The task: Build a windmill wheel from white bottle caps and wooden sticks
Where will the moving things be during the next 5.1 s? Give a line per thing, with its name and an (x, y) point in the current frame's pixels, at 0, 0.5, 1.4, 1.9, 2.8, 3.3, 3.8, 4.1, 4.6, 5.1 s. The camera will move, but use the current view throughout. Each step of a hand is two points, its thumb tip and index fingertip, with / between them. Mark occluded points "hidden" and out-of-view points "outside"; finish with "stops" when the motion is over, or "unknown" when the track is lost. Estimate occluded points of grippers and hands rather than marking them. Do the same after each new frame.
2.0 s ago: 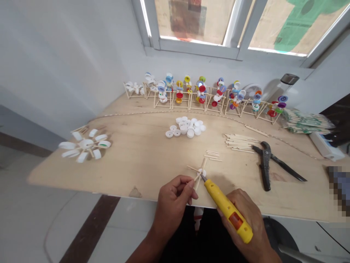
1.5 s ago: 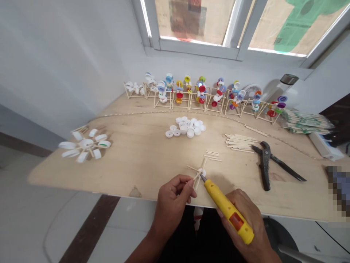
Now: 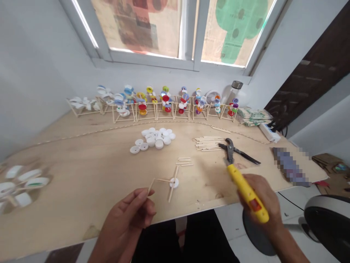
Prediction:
yellow hot glue gun: (247, 192) (243, 157) (244, 163) stops
short wooden stick: (150, 186) (163, 198) (176, 202) (182, 182) stops
left hand: (152, 192)/(155, 194) (165, 201)/(167, 202) (176, 209)/(181, 218) (158, 190)/(166, 186) (164, 183)/(170, 182) (163, 183)/(171, 182) (163, 184)/(171, 183) (170, 194)/(174, 181) (178, 201)/(177, 182) (178, 200)/(177, 181)
right hand: (243, 196)/(240, 182) (246, 163)/(247, 158) (177, 210)/(172, 209) (187, 184)/(187, 187) (183, 182)/(182, 186) (183, 182)/(183, 186) (183, 182)/(183, 187) (184, 183)/(182, 184) stops

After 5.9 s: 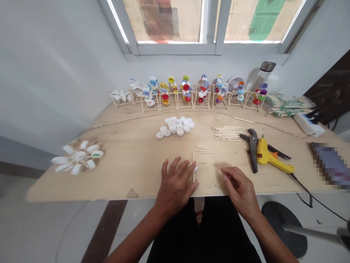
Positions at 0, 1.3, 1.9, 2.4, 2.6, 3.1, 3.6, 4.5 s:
white cap hub with stick spokes: (195, 166) (193, 167) (193, 167) (184, 154) stops
short wooden stick: (201, 164) (201, 164) (201, 164) (201, 164) (201, 164) (201, 164) (201, 164) (190, 151)
left hand: (195, 180)/(196, 164) (182, 220)/(192, 214) (180, 168)/(183, 169) (171, 159)/(174, 161) (165, 155)/(168, 152) (160, 138)/(158, 130) (156, 139)/(155, 131) (178, 158)/(180, 158)
right hand: (225, 176)/(220, 171) (214, 222)/(204, 218) (207, 154)/(204, 146) (209, 141)/(209, 142) (209, 141)/(207, 140) (209, 141)/(207, 139) (210, 142)/(208, 141) (207, 141)/(206, 141)

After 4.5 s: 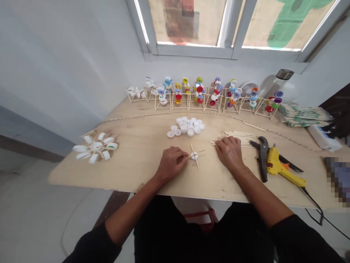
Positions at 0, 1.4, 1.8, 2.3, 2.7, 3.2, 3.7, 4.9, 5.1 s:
yellow hot glue gun: (279, 167) (279, 167) (279, 167) (279, 167) (279, 167) (277, 162) (292, 168) (211, 191) (212, 190)
short wooden stick: hidden (196, 180) (191, 183) (183, 172) (186, 168) (186, 162) (186, 160) (187, 165) (187, 165)
left hand: (188, 158)/(190, 158) (193, 178)/(197, 180) (185, 173)/(191, 184) (184, 171)/(187, 175) (187, 172)/(188, 170) (186, 164)/(187, 166) (186, 164)/(189, 160) (185, 167)/(188, 167) (186, 168)/(188, 168)
right hand: (217, 144)/(216, 144) (198, 183)/(195, 190) (195, 190)/(195, 201) (200, 186)/(202, 201) (262, 170)/(260, 166) (280, 174)/(279, 161) (274, 170)/(277, 161) (207, 192)/(209, 191) (207, 191)/(209, 191)

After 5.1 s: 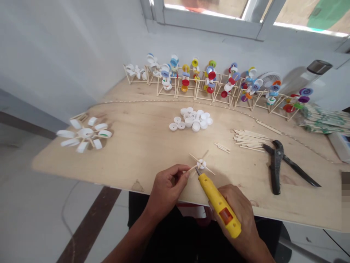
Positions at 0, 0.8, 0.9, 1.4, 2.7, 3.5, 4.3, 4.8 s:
yellow hot glue gun: (219, 204) (217, 200) (216, 200) (218, 198) (250, 194) (247, 183) stops
left hand: (189, 173)/(191, 172) (189, 173)/(192, 172) (190, 172)/(192, 171) (189, 172)/(192, 171) (187, 170)/(190, 168) (191, 165)/(194, 166) stops
right hand: (214, 206)/(215, 204) (213, 201)/(217, 206) (212, 202)/(217, 206) (214, 199)/(219, 205) (233, 192)/(235, 194) (234, 182)/(234, 181) stops

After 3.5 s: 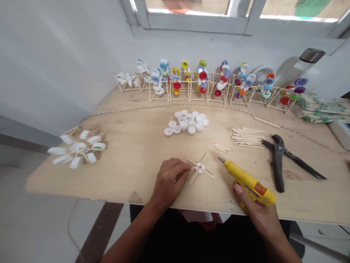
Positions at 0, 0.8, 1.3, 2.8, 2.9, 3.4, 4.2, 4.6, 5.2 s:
yellow hot glue gun: (249, 184) (249, 184) (248, 184) (257, 185) (258, 186) (265, 184) (271, 182) (271, 183) (276, 183)
short wooden stick: (204, 158) (204, 158) (204, 158) (198, 160) (199, 160) (200, 165) hidden hidden hidden
short wooden stick: (193, 168) (193, 169) (193, 169) (196, 180) (196, 179) (208, 183) stops
short wooden stick: hidden hidden hidden hidden hidden hidden hidden (227, 148) (216, 156)
left hand: (189, 170)/(193, 170) (190, 169)/(194, 171) (190, 169)/(194, 171) (185, 182)/(189, 181) (184, 177)/(188, 175) (194, 169)/(197, 170) (220, 149)/(218, 153) (222, 148)/(221, 152) (213, 159)/(218, 154)
right hand: (235, 184)/(235, 182) (235, 185)/(234, 183) (234, 186)/(234, 183) (242, 187)/(240, 183) (244, 188)/(241, 184) (252, 183)/(248, 181) (260, 182)/(252, 180) (260, 183)/(253, 181) (262, 183)/(256, 183)

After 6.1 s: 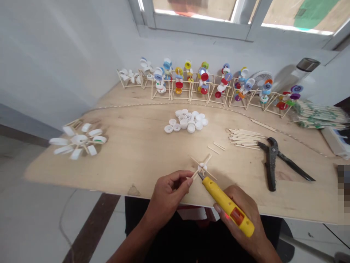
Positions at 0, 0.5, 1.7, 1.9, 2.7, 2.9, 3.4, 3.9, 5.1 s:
yellow hot glue gun: (227, 205) (229, 203) (245, 201) (247, 193) (246, 186) (246, 186) (245, 186) (245, 186) (250, 187)
short wooden stick: (195, 161) (195, 161) (195, 161) (195, 161) (195, 161) (195, 161) (195, 161) (195, 161) (197, 169)
short wooden stick: (204, 179) (204, 179) (204, 179) (204, 179) (204, 179) (204, 179) (204, 179) (204, 179) (211, 185)
short wooden stick: (194, 175) (195, 174) (192, 170) (193, 168) (196, 168) (196, 168) (196, 168) (196, 168) (196, 179)
left hand: (193, 181)/(197, 176) (196, 180)/(198, 176) (190, 175)/(193, 174) (190, 173)/(193, 174) (191, 170)/(193, 171) (192, 170)/(193, 171) (192, 170)/(193, 173) (191, 168)/(192, 173) (189, 175)/(194, 169)
right hand: (218, 205)/(224, 210) (219, 202)/(227, 209) (229, 199)/(237, 207) (232, 193)/(234, 194) (232, 187)/(233, 187) (231, 189)/(231, 187) (232, 187)/(231, 188) (231, 189)/(232, 189) (236, 189)/(236, 186)

